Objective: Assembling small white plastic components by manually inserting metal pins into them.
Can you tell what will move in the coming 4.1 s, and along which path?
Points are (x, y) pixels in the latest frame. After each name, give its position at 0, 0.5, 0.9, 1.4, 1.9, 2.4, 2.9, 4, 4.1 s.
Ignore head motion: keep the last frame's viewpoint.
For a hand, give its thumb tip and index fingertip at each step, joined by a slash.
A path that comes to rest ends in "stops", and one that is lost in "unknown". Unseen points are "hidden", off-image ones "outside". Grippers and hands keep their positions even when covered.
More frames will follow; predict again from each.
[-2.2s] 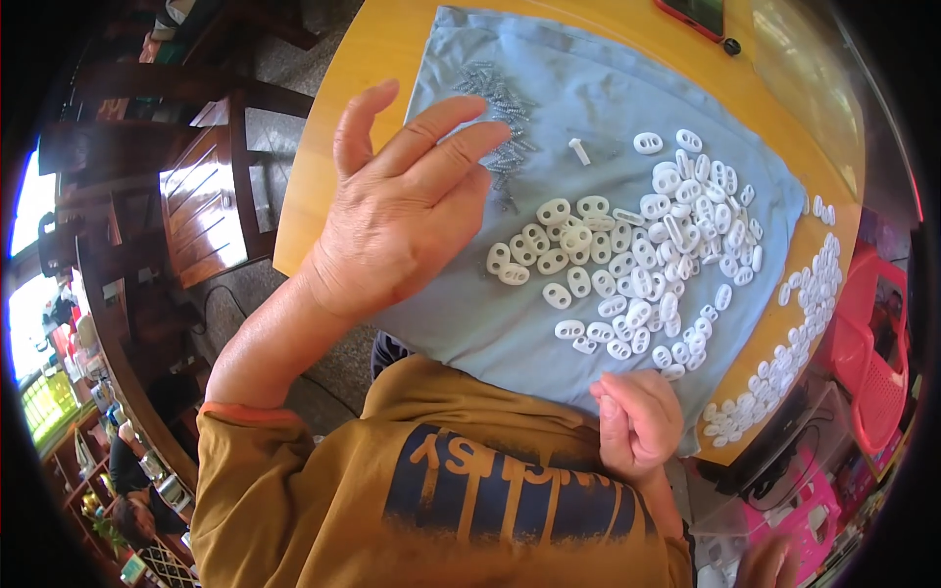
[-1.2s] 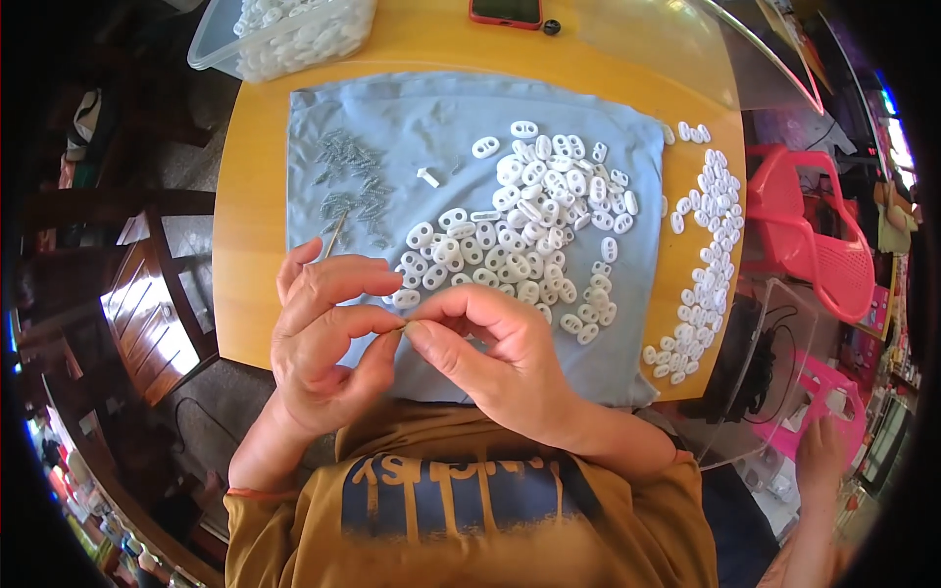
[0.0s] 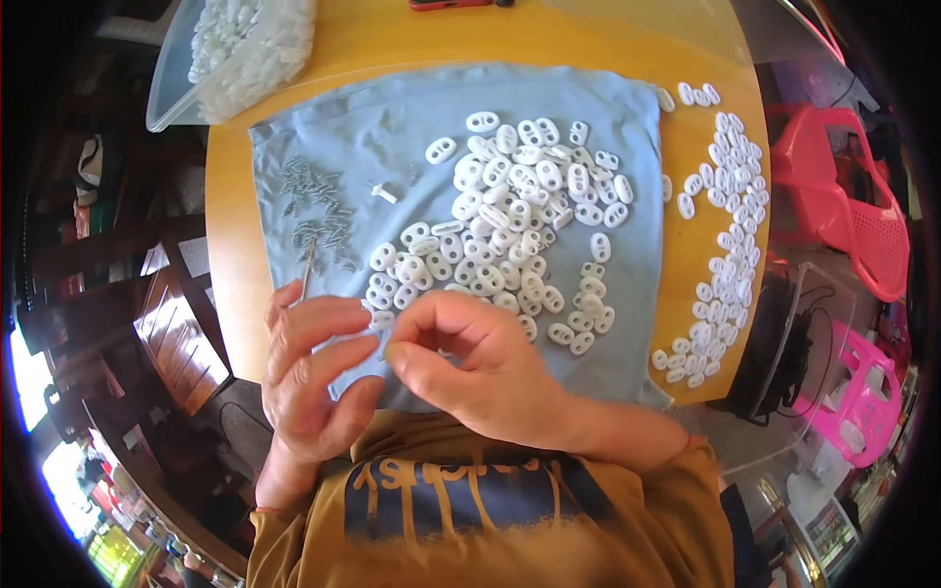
small metal spring pin: (384, 354) hidden hidden hidden hidden (423, 347) stops
left hand: (370, 371)/(363, 337) (354, 357)/(350, 359) (344, 322)/(346, 304) (542, 313)/(569, 300) (528, 308)/(555, 298) (398, 357)/(396, 311) (405, 366)/(401, 330) (408, 359)/(407, 328) (407, 364)/(405, 336)
right hand: (393, 363)/(394, 357) (374, 373)/(380, 376) (394, 494)/(401, 487) (421, 541)/(428, 530) (426, 543)/(435, 535) (445, 347)/(438, 337) (439, 350)/(429, 338) (428, 355)/(425, 342) (422, 356)/(421, 350)

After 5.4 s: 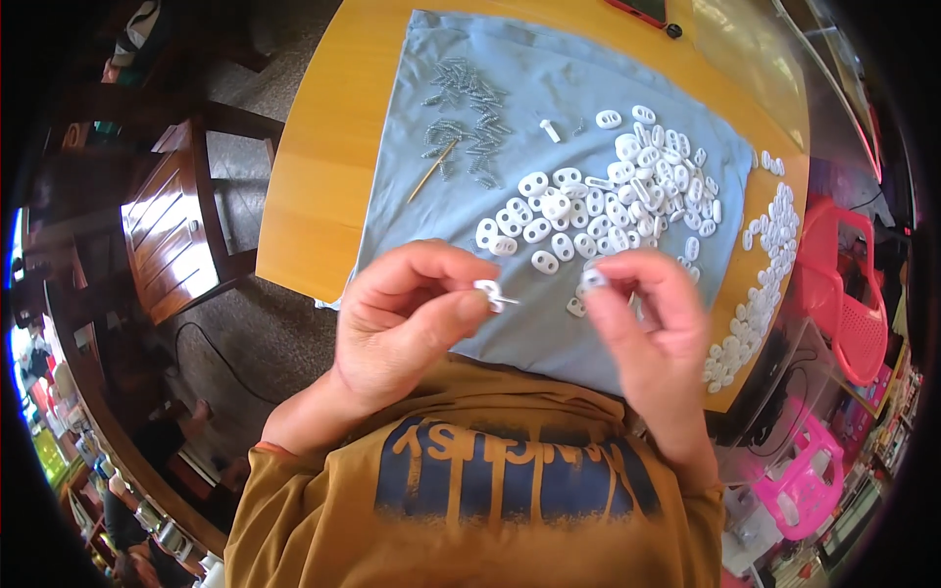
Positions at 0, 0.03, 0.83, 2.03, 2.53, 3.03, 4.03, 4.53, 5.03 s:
small metal spring pin: (509, 300) (519, 303) (600, 290) hidden hidden hidden hidden hidden hidden
white plastic two-hole insert: (488, 294) (499, 297) (581, 289) (583, 280) (595, 289) (608, 299) hidden hidden hidden
white oval plastic shell: (593, 279) (603, 278) (617, 280) (600, 280) (611, 286) (621, 300) (548, 283) (558, 198) (495, 12)
left hand: (475, 307)/(482, 269) (485, 309)/(493, 271) (566, 301)/(580, 266) (572, 296)/(581, 267) (568, 312)/(590, 247) (585, 322)/(615, 268) (508, 286)/(522, 247) (536, 203)/(550, 177) (458, 4)/outside
right hand: (586, 296)/(600, 275) (595, 294)/(604, 271) (622, 298)/(625, 265) (602, 295)/(610, 260) (588, 313)/(607, 252) (606, 324)/(614, 265) (552, 324)/(608, 256) (561, 332)/(556, 311) (536, 335)/(531, 320)

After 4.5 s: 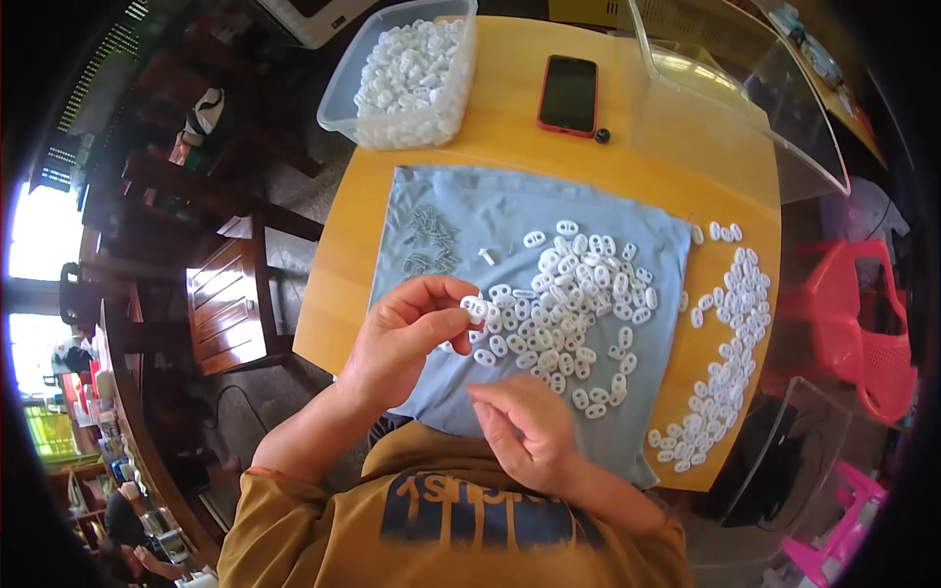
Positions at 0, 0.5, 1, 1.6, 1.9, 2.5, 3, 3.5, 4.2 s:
white oval plastic shell: (476, 307) (429, 176) hidden hidden hidden hidden hidden hidden hidden
white plastic two-hole insert: hidden hidden hidden hidden hidden (611, 348) (596, 393) (636, 412) (682, 406)
left hand: (458, 312)/(472, 292) (402, 177)/(416, 168) (462, 213)/(479, 193) (593, 335)/(634, 326) (587, 356)/(622, 345) (593, 355)/(611, 342) (580, 393)/(603, 360) (615, 346)/(631, 337) (620, 361)/(631, 354)
right hand: (487, 405)/(476, 387) (471, 407)/(463, 394) (444, 434)/(439, 418) (436, 458)/(438, 448) (432, 454)/(437, 445) (451, 449)/(444, 433) (581, 415)/(596, 387) (634, 423)/(638, 406) (688, 412)/(684, 397)

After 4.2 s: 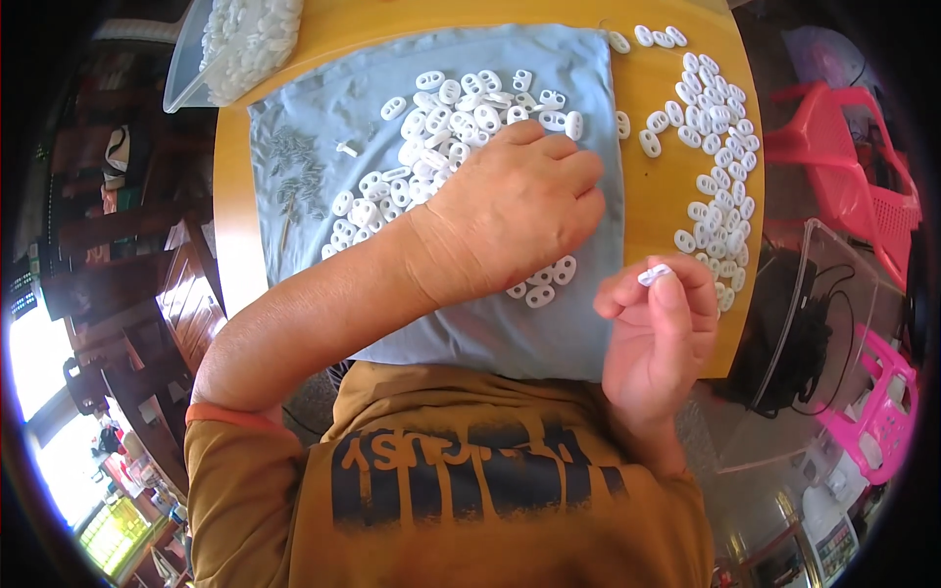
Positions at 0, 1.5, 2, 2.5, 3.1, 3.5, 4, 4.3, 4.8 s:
white plastic two-hole insert: (654, 273) (546, 293) (537, 293) (537, 293) (527, 295) (511, 295) (490, 291) (480, 284) (367, 279)
small metal spring pin: hidden (527, 292) (518, 290) (517, 291) (500, 294) (504, 286) (494, 279) (488, 275) (377, 273)
left hand: (556, 226)/(566, 212) (509, 299)/(493, 252) (500, 303)/(494, 261) (496, 300)/(497, 267) (469, 292)/(481, 261) (488, 314)/(500, 288) (474, 311)/(478, 288) (466, 308)/(469, 286) (357, 283)/(358, 274)
right hand: (666, 282)/(655, 259) (552, 309)/(549, 278) (539, 308)/(538, 283) (533, 308)/(535, 283) (542, 302)/(540, 255) (539, 283)/(510, 265) (512, 307)/(507, 279) (503, 306)/(500, 281) (573, 191)/(582, 177)

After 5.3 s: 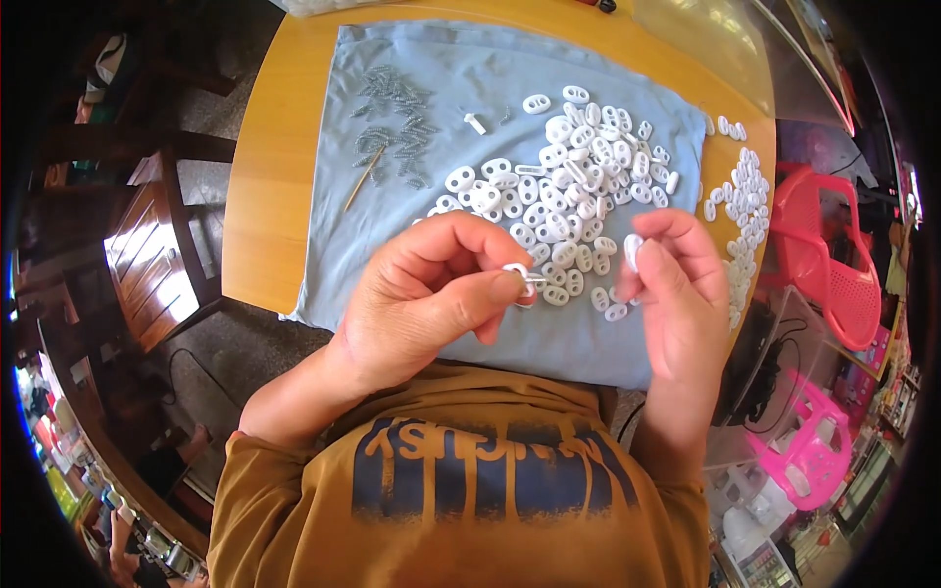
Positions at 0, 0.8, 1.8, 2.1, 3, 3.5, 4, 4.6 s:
white plastic two-hole insert: (518, 278) (563, 289) (577, 305) (579, 308) hidden hidden hidden hidden
small metal spring pin: (537, 279) (578, 290) hidden hidden hidden hidden hidden hidden
white oval plastic shell: (634, 251) (596, 283) (591, 299) (591, 302) (573, 319) (565, 311) hidden hidden
left hand: (504, 279)/(508, 269) (558, 296)/(563, 279) (552, 330)/(582, 262) (552, 332)/(581, 276) (548, 340)/(568, 301) (538, 315)/(560, 283) outside (529, 258)/(567, 218)
right hand: (643, 246)/(637, 225) (605, 289)/(600, 256) (571, 323)/(583, 251) (576, 333)/(579, 253) (580, 335)/(575, 281) (560, 330)/(576, 262) (535, 355)/(533, 338) (515, 368)/(513, 349)

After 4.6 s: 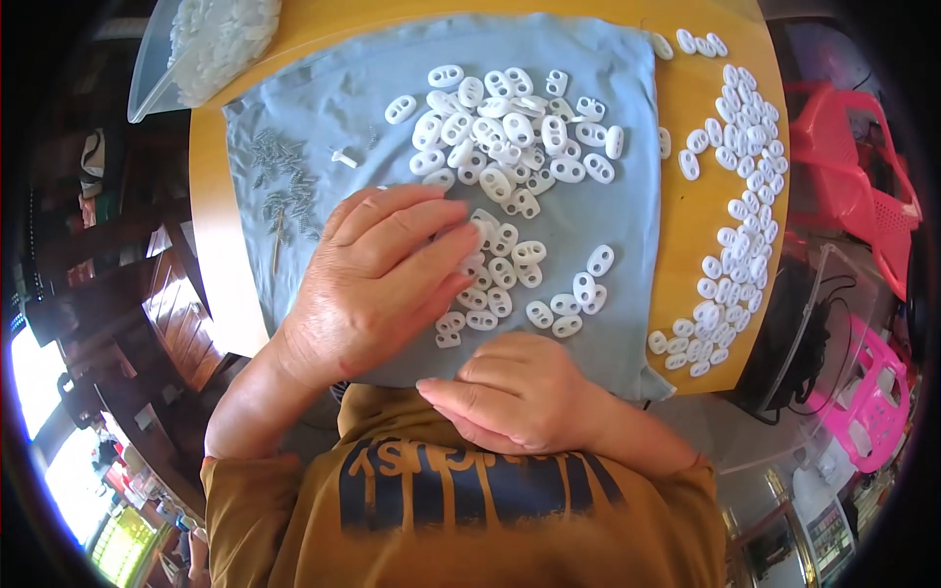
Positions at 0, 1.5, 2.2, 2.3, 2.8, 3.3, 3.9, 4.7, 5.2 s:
white plastic two-hole insert: hidden hidden (398, 328) (389, 329) (304, 333) (321, 327) (294, 320) (341, 334) (340, 332)
small metal spring pin: hidden hidden hidden hidden hidden (347, 224) (322, 296) (343, 338) (338, 338)
left hand: (450, 280)/(471, 230) (430, 361)/(427, 328) (390, 360)/(386, 336) (380, 359)/(376, 339) (300, 347)/(299, 332) (322, 336)/(309, 318) (282, 325)/(290, 302) (334, 352)/(330, 328) (334, 346)/(330, 323)
right hand: (455, 397)/(432, 386) (514, 387)/(496, 353) (410, 341)/(404, 314) (400, 341)/(393, 312) (346, 260)/(329, 254) (361, 223)/(360, 213) (334, 294)/(320, 288) (359, 338)/(332, 323) (359, 334)/(323, 326)

